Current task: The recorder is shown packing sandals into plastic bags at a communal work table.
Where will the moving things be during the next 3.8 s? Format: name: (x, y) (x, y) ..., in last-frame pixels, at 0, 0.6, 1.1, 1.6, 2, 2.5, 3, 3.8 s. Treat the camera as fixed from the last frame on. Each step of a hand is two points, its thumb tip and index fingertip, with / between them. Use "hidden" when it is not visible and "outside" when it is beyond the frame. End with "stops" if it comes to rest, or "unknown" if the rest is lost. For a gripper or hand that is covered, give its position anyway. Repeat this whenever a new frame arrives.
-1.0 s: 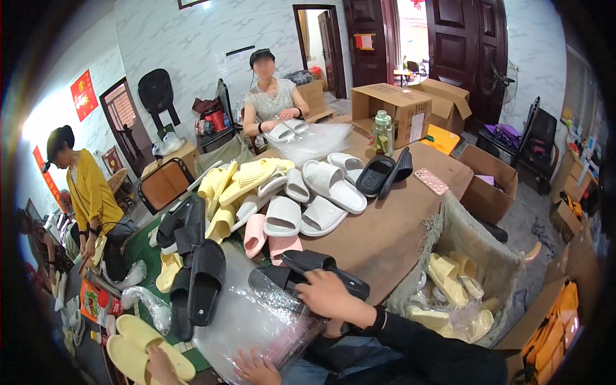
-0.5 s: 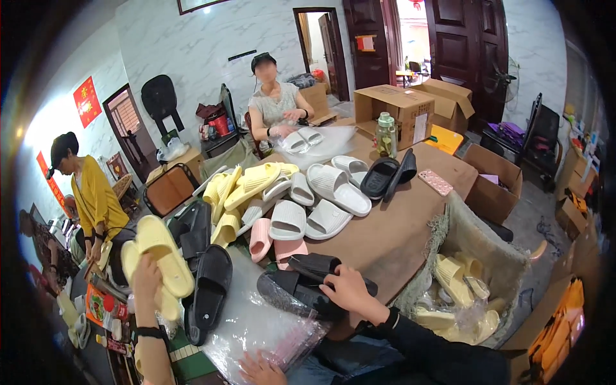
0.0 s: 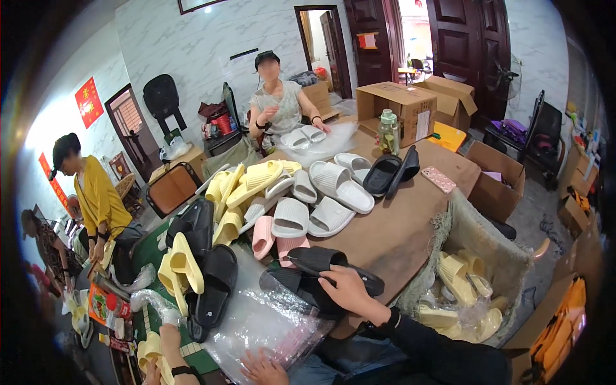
black slide sandal: (335, 269) (344, 250) (342, 261) (342, 265) (346, 262) (308, 349) (313, 343) (330, 304)
black slide sandal: (303, 292) (318, 287) (321, 290) (316, 291) (322, 288) (331, 377) (330, 376) (322, 349)
left hand: (275, 360)/(262, 350) (275, 360)/(261, 350) (275, 360)/(261, 350) (275, 360)/(259, 350) (277, 361)/(264, 348) (269, 367)/(256, 356) (266, 346)/(254, 334) (293, 347)/(281, 331)
right hand: (321, 281)/(322, 275) (327, 272)/(331, 259) (330, 282)/(335, 273) (329, 288)/(335, 282) (325, 287)/(332, 278) (349, 369)/(327, 371) (353, 364)/(330, 364) (330, 352)/(333, 342)

